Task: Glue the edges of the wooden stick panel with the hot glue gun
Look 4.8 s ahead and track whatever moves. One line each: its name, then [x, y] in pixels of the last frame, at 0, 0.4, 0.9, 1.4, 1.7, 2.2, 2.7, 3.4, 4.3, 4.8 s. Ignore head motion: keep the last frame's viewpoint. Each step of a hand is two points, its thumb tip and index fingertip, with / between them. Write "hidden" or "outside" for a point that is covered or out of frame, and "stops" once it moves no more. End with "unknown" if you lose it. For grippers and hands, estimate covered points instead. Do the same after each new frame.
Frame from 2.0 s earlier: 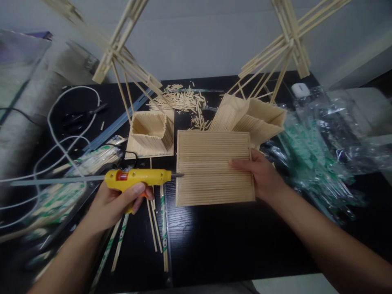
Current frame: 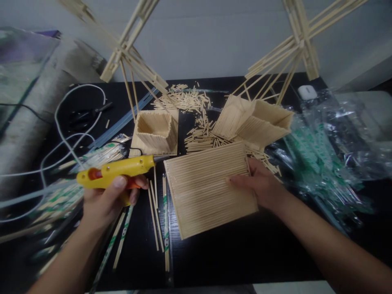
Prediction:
yellow hot glue gun: [115, 171] [124, 171] [130, 173] [140, 177] [144, 180] [148, 187] [148, 192] [145, 185] [143, 181] [138, 175]
flat wooden stick panel: [211, 189] [211, 190] [213, 188] [216, 180] [218, 173] [221, 164] [222, 160] [223, 161] [220, 166] [217, 174]
left hand: [127, 177]/[142, 182] [135, 175]/[143, 181] [140, 176]/[147, 184] [148, 184]/[154, 193] [151, 187]/[156, 196] [154, 194]/[155, 205] [151, 199]/[154, 209] [151, 191]/[146, 202] [150, 187]/[142, 201] [145, 180]/[143, 193]
right hand: [223, 180]/[223, 171] [224, 182]/[221, 172] [225, 179]/[224, 171] [226, 171]/[228, 163] [228, 166]/[230, 157] [230, 158]/[233, 152] [231, 155]/[234, 149] [232, 154]/[234, 151] [228, 159]/[232, 154] [226, 168]/[227, 159]

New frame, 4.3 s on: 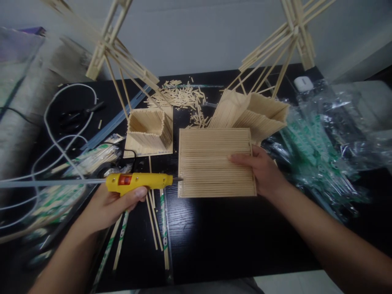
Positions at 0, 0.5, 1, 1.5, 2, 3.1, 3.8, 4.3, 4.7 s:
yellow hot glue gun: [138, 181] [132, 176] [124, 170] [121, 169] [127, 169] [143, 179] [145, 185] [144, 185] [139, 186]
flat wooden stick panel: [216, 163] [213, 171] [210, 179] [210, 182] [209, 184] [216, 166] [218, 159] stops
left hand: [145, 188]/[139, 201] [139, 180]/[139, 194] [134, 172]/[135, 186] [132, 169]/[139, 174] [136, 172]/[147, 179] [148, 184]/[154, 197] [151, 192]/[155, 203] [150, 192]/[155, 200] [146, 194]/[153, 199]
right hand: [224, 155]/[227, 150] [222, 164]/[223, 156] [219, 171]/[221, 164] [219, 173]/[219, 165] [218, 177]/[218, 167] [223, 158]/[227, 150] [226, 153]/[229, 147] stops

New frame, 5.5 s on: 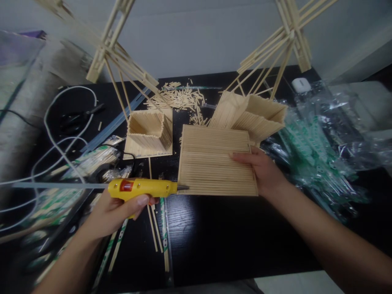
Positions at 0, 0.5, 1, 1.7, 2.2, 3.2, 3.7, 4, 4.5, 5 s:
yellow hot glue gun: [142, 189] [141, 185] [135, 179] [122, 173] [125, 179] [140, 189] [138, 184] [134, 179] [127, 174] [124, 171]
flat wooden stick panel: [217, 161] [214, 166] [212, 177] [209, 191] [211, 179] [216, 163] [213, 169] [210, 177] [207, 184] [206, 185]
left hand: [149, 195]/[155, 201] [147, 191]/[153, 198] [144, 184]/[149, 192] [133, 177]/[139, 183] [133, 188]/[143, 189] [146, 197]/[152, 200] [145, 191]/[150, 197] [143, 184]/[148, 192] [137, 178]/[143, 184] [136, 174]/[141, 181]
right hand: [225, 155]/[229, 150] [224, 161]/[226, 152] [222, 168]/[223, 160] [219, 178]/[217, 169] [219, 169]/[220, 162] [225, 158]/[227, 152] [223, 163]/[224, 154] [221, 168]/[220, 161] [218, 176]/[215, 167] [215, 183]/[213, 170]

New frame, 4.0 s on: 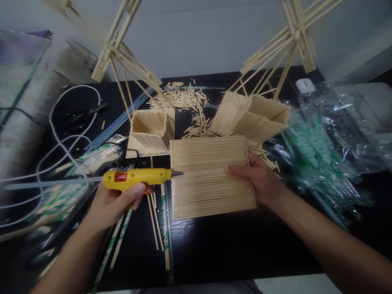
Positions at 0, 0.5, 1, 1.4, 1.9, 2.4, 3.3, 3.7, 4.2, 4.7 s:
yellow hot glue gun: [137, 177] [130, 173] [127, 169] [120, 169] [126, 171] [131, 172] [140, 177] [143, 178] [145, 180] [146, 183]
flat wooden stick panel: [212, 176] [209, 184] [207, 184] [208, 180] [209, 178] [209, 176] [214, 167] [217, 164] [217, 163] [220, 158]
left hand: [145, 183]/[149, 190] [140, 177]/[145, 182] [138, 172]/[143, 180] [129, 171]/[139, 178] [139, 171]/[142, 180] [143, 173]/[141, 187] [149, 182]/[139, 197] [152, 183]/[150, 191] [152, 185]/[143, 200] [153, 188]/[142, 204]
right hand: [223, 168]/[222, 161] [220, 176]/[217, 167] [217, 183]/[214, 170] [216, 178]/[216, 168] [215, 178]/[216, 165] [216, 174]/[216, 164] [223, 164]/[225, 157] [225, 159]/[228, 153] [225, 160]/[230, 152] [228, 155]/[232, 148]

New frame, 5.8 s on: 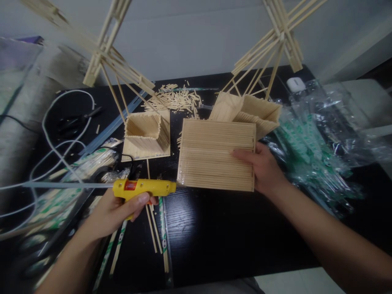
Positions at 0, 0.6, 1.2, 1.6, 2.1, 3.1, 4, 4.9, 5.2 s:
yellow hot glue gun: [144, 188] [144, 185] [137, 178] [132, 176] [124, 172] [121, 175] [138, 184] [144, 198] [143, 193]
flat wooden stick panel: [217, 155] [215, 160] [209, 172] [207, 178] [206, 185] [206, 184] [211, 174] [214, 165] [213, 164]
left hand: [149, 194]/[154, 203] [149, 188]/[155, 199] [143, 182]/[151, 194] [140, 179]/[147, 189] [131, 174]/[142, 183] [131, 176]/[140, 184] [144, 190]/[149, 201] [148, 206]/[146, 215] [147, 201]/[148, 208]
right hand: [225, 149]/[230, 145] [223, 153]/[226, 148] [218, 166]/[220, 159] [216, 170]/[217, 163] [214, 178]/[213, 168] [215, 177]/[214, 168] [218, 163]/[220, 158] [220, 157]/[223, 152] [221, 158]/[223, 151]

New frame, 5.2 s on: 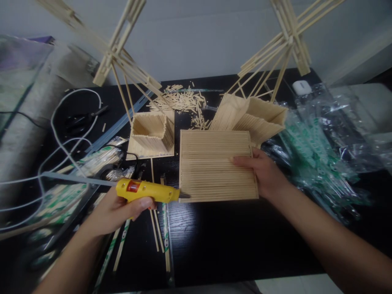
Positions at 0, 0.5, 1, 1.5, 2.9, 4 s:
yellow hot glue gun: [147, 192] [143, 184] [133, 175] [119, 173] [137, 183] [145, 190]
flat wooden stick panel: [217, 165] [214, 172] [211, 184] [208, 183] [215, 168] [219, 163]
left hand: [151, 200]/[152, 207] [148, 190]/[152, 200] [142, 180]/[148, 189] [130, 176]/[140, 181] [145, 188]/[139, 201] [147, 196]/[153, 203]
right hand: [226, 160]/[228, 152] [224, 166]/[226, 157] [221, 176]/[220, 166] [216, 181]/[216, 168] [224, 161]/[227, 154] [227, 158]/[230, 149]

